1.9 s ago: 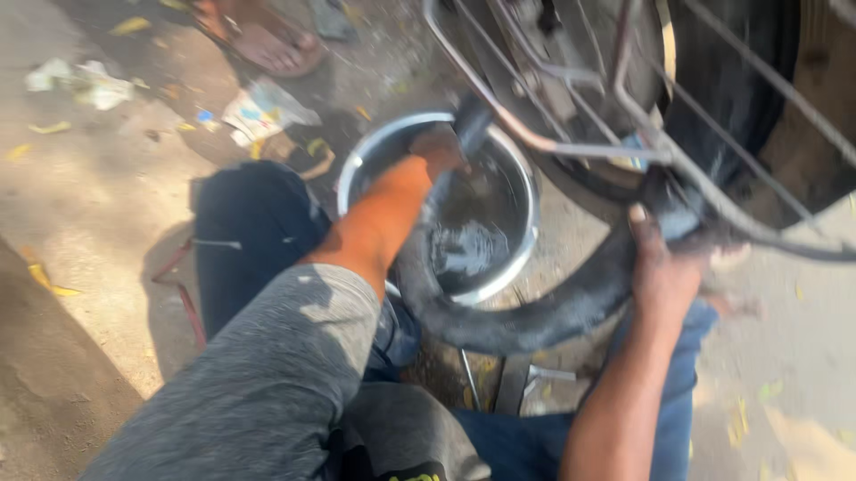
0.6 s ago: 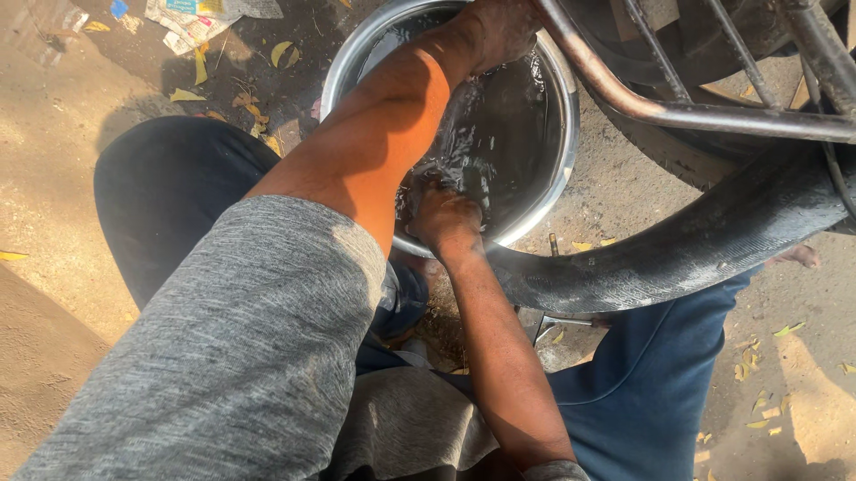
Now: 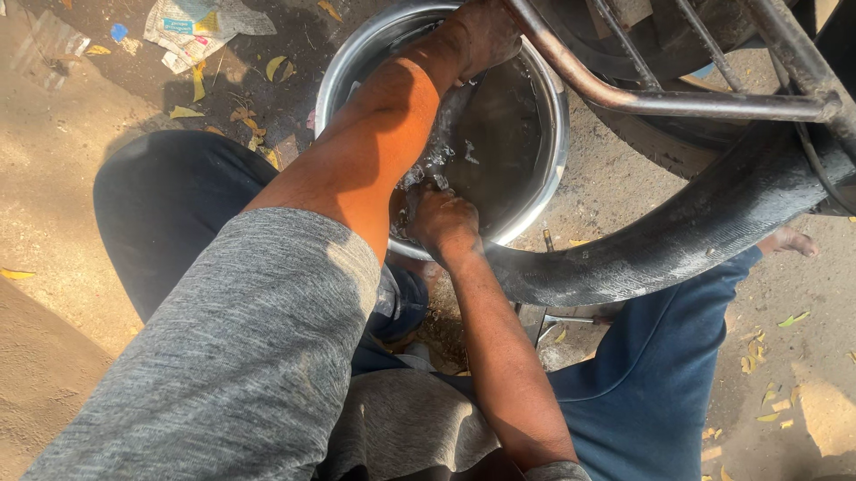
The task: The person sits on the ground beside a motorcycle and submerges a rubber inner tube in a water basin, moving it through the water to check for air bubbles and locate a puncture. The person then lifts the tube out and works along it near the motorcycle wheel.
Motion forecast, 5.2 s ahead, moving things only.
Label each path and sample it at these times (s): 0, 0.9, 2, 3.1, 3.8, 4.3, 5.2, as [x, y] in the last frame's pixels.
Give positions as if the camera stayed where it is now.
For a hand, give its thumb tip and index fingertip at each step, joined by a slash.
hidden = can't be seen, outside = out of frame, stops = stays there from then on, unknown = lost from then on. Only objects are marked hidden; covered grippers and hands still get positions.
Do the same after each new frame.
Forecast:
black rubber inner tube: [588, 274] [542, 293] [513, 292] [490, 292] [565, 283] [563, 276] [447, 253]
left hand: [457, 72]/[482, 41] [472, 35]/outside [480, 36]/[462, 9] [481, 79]/[449, 42] [441, 86]/[495, 53] [437, 91]/[496, 51] [433, 148]/[431, 108]
right hand: [414, 224]/[429, 208] [417, 292]/[432, 254] [698, 176]/[733, 177] [554, 245]/[636, 234] [397, 248]/[421, 184] [404, 224]/[413, 210] [503, 348]/[508, 329]

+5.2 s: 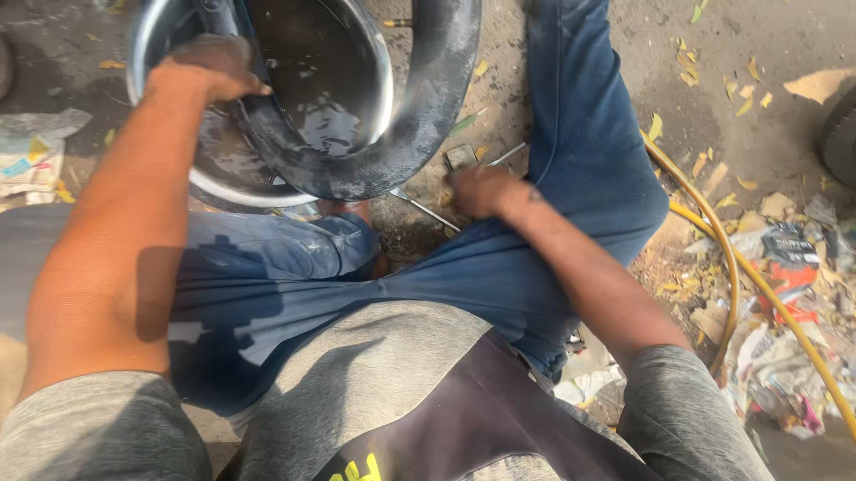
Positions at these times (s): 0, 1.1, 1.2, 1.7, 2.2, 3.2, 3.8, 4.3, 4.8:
black rubber inner tube: [361, 171] [342, 164] [411, 138] [426, 117] [247, 106] [253, 104] [273, 124] [436, 93] [441, 116]
left hand: [267, 92]/[243, 65] [388, 17]/[400, 15] [378, 23]/[386, 12] outside/[394, 15] outside outside outside outside [407, 7]/[412, 1]
right hand: [455, 205]/[452, 190] [418, 12]/outside [346, 22]/outside outside outside outside outside outside [321, 12]/[314, 4]

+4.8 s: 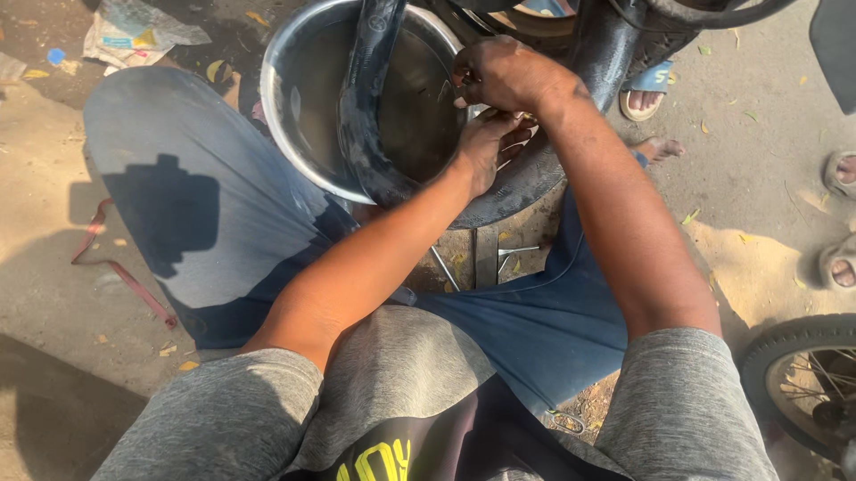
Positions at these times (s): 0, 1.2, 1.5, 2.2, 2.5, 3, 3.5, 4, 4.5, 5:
black rubber inner tube: [502, 200] [478, 202] [480, 200] [480, 203] [482, 205] [480, 206] [482, 208] [483, 207] [484, 205] [454, 212]
left hand: [520, 114]/[523, 112] [508, 121]/[502, 109] [510, 118]/[505, 105] [507, 122]/[506, 113] [503, 118]/[507, 115] [503, 114]/[509, 114] [504, 115]/[507, 118] [502, 120]/[504, 118] [502, 116]/[507, 117] [499, 155]/[491, 153]
right hand: [466, 85]/[461, 77] [450, 90]/[443, 85] [452, 95]/[443, 83] [453, 104]/[442, 92] [455, 99]/[445, 91] [454, 97]/[443, 90] [450, 98]/[444, 92] [450, 101]/[447, 90] [446, 93]/[442, 83] [555, 131]/[555, 97]

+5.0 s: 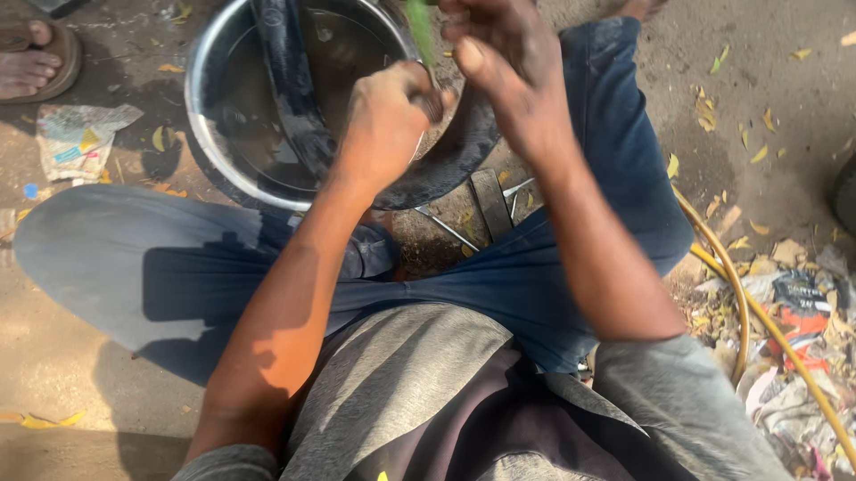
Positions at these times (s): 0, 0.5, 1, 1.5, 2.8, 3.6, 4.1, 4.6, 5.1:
black rubber inner tube: [428, 178] [401, 186] [414, 180] [330, 176] outside outside outside stops
small green-handled screwdriver: [420, 32] [548, 136] [477, 127] stops
left hand: [437, 103]/[431, 103] [524, 168]/[516, 160] [413, 225]/[396, 159] [301, 226]/[305, 162] [176, 33]/[170, 22] outside unknown
right hand: [467, 58]/[460, 13] [538, 123]/[524, 121] [569, 106]/[560, 110] [381, 209]/[377, 130] outside outside unknown

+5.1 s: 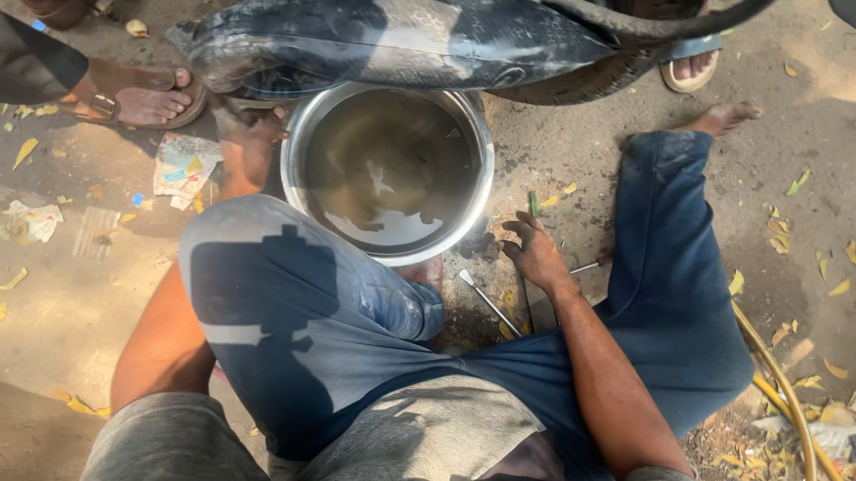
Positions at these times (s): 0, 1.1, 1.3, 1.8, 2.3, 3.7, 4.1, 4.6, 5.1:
black rubber inner tube: [401, 43] [401, 43] [401, 43] [401, 43] [401, 43] [401, 43] [429, 76] [421, 103] [400, 102]
round steel basin: [388, 168] [317, 182] [261, 217] [191, 290] stops
left hand: [280, 109]/[236, 82] [228, 182]/[227, 188] [165, 236]/[167, 238] [118, 274]/[112, 280] [85, 231]/[77, 192] [432, 58]/[411, 52] [444, 53]/[424, 47] unknown
right hand: [502, 244]/[507, 225] [428, 171]/[420, 175] [370, 199]/[368, 209] [302, 276]/[291, 268] [525, 136]/[484, 116] [454, 74]/[456, 46] [545, 97]/[531, 65] [448, 88]/[449, 61] [491, 121]/[481, 105]

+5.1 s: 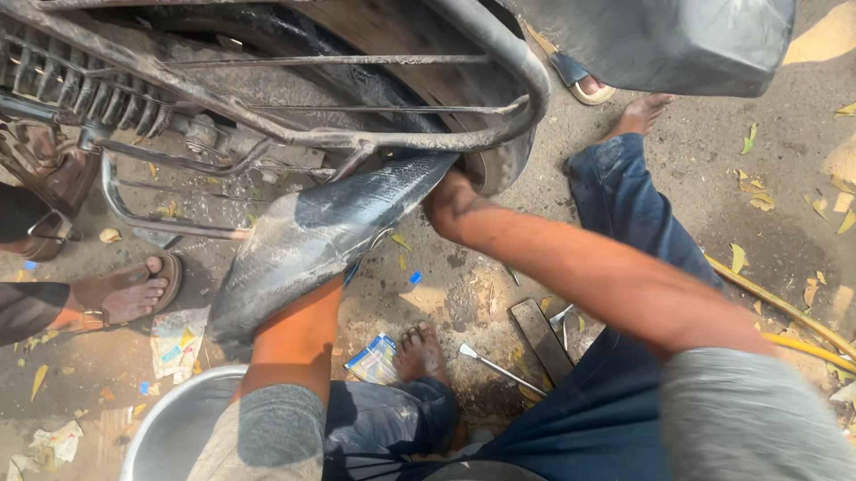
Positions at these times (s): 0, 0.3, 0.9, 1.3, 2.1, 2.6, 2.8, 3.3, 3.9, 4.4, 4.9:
black rubber inner tube: [328, 234] [333, 246] [346, 209] [375, 204] [407, 294] [362, 275] [389, 288] [390, 269] [386, 294] [437, 284] [438, 281]
right hand: [433, 196]/[419, 185] [424, 186]/[412, 165] [385, 165]/[369, 143] [409, 167]/[395, 146] [433, 166]/[421, 142] [386, 163]/[376, 141] [442, 175]/[436, 151] [450, 211]/[448, 195] [445, 129]/[437, 117] [465, 230]/[462, 217] [424, 193]/[421, 170]

